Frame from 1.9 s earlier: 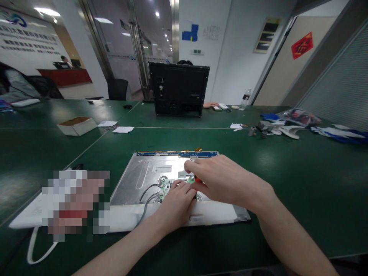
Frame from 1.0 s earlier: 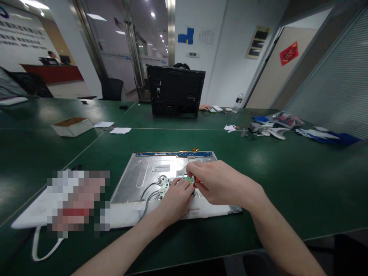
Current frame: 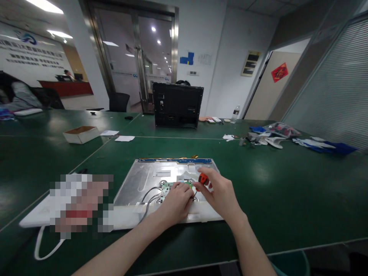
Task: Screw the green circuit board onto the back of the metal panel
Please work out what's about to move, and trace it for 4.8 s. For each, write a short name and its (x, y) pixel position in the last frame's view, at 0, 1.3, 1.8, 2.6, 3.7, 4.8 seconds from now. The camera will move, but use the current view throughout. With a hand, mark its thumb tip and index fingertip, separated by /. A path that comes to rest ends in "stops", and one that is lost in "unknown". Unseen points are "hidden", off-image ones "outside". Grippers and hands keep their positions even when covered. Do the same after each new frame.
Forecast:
orange-handled screwdriver: (201, 182) (199, 177) (200, 176) (198, 175) (199, 174) (196, 176)
right hand: (198, 183)/(197, 171) (196, 180)/(197, 167) (200, 177)/(201, 164) (198, 178)/(196, 165) (199, 177)/(196, 165) (199, 178)/(193, 165)

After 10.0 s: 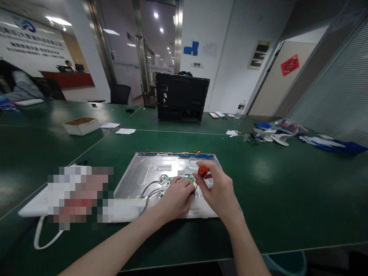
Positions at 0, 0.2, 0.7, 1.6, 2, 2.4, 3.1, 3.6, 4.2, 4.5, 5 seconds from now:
right hand: (198, 175)/(197, 165) (198, 176)/(200, 163) (200, 174)/(196, 161) (198, 175)/(199, 163) (201, 175)/(200, 160) (200, 172)/(202, 155) (201, 173)/(197, 160) (201, 173)/(197, 163) (201, 173)/(196, 163) (200, 174)/(199, 164) (199, 173)/(203, 162)

